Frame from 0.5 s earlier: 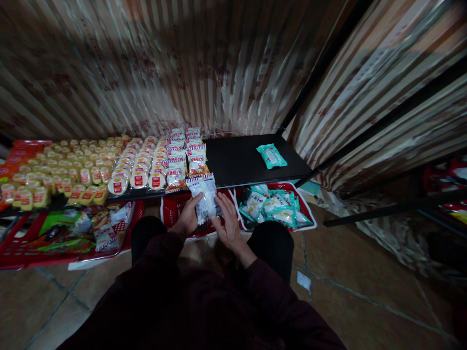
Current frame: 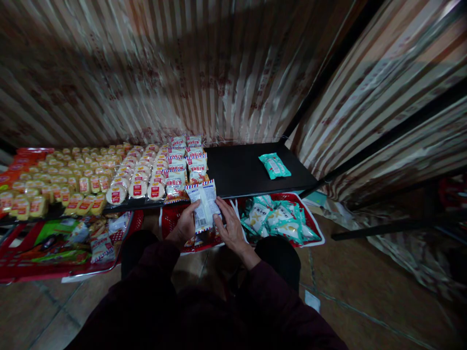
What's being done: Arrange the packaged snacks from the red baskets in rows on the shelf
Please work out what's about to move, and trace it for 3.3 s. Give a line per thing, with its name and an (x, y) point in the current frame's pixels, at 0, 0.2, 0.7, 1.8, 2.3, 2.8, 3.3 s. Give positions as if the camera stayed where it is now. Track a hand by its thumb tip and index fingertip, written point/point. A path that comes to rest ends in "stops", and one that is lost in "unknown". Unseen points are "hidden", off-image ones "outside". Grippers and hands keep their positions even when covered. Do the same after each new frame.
white and orange snack packet with striped edges: (204, 205) (203, 198) (203, 178) (218, 169) (212, 171) (203, 174) (201, 175)
left hand: (201, 200)/(207, 197) (201, 195)/(207, 193) (203, 173)/(201, 168) (217, 190)/(216, 172) (210, 191)/(211, 173) (203, 191)/(203, 174) (203, 193)/(199, 175)
right hand: (216, 216)/(214, 200) (215, 207)/(215, 191) (214, 181)/(208, 171) (223, 172)/(223, 165) (215, 173)/(214, 170) (208, 175)/(207, 170) (208, 175)/(209, 169)

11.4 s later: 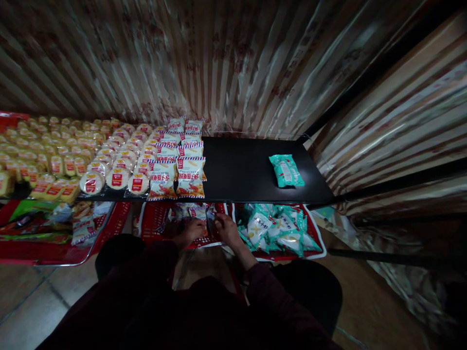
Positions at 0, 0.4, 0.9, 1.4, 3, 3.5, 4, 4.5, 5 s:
left hand: (208, 228)/(205, 228) (203, 221)/(203, 220) (206, 212)/(205, 211) unknown
right hand: (217, 222)/(215, 216) (208, 216)/(210, 208) (205, 216)/(203, 208) (214, 208)/(213, 209) (216, 209)/(215, 212) (210, 217)/(209, 219) stops

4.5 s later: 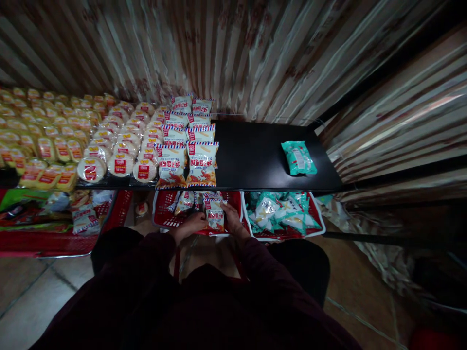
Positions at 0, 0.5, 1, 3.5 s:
right hand: (221, 204)/(219, 204) (221, 203)/(220, 204) (216, 196)/(216, 199) (225, 227)/(225, 212)

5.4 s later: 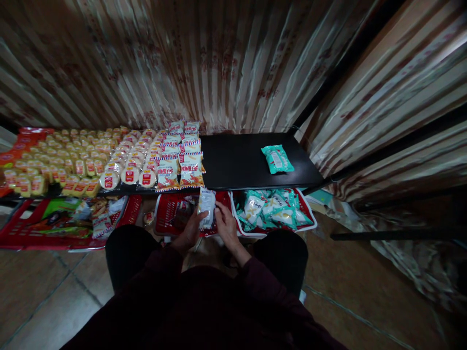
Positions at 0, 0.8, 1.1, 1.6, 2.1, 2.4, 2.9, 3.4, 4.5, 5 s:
white and orange snack packet with striped edges: (207, 209) (215, 209) (215, 208) (217, 201) (216, 182) (219, 174) (223, 159) (221, 144) (213, 134) (210, 133)
left hand: (206, 215)/(207, 205) (208, 211)/(207, 202) (210, 209)/(209, 205) (213, 198)/(212, 199) (212, 182)/(210, 182) (214, 174)/(213, 174) (218, 172)/(215, 163) (221, 161)/(215, 151) (215, 148)/(212, 142) (214, 149)/(212, 143)
right hand: (217, 210)/(214, 202) (216, 211)/(217, 201) (221, 208)/(219, 200) (225, 201)/(223, 194) (226, 188)/(227, 182) (228, 181)/(229, 175) (230, 165)/(230, 162) (228, 148)/(228, 147) (220, 136)/(221, 136) (217, 135)/(218, 134)

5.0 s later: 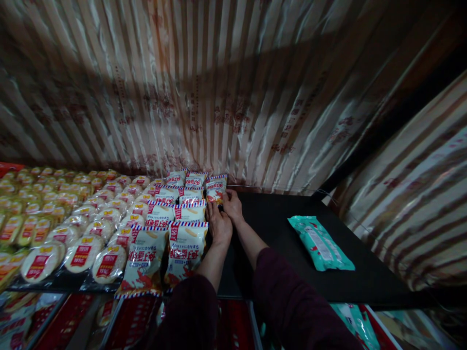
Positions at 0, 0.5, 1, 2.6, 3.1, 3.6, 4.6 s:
white and orange snack packet with striped edges: hidden hidden hidden (196, 339) (198, 343) (199, 349) outside
right hand: (224, 193)/(225, 191) (221, 196)/(222, 192) (225, 203)/(225, 196) (212, 345)/(210, 323) outside/(204, 342) (208, 347)/(211, 332) outside

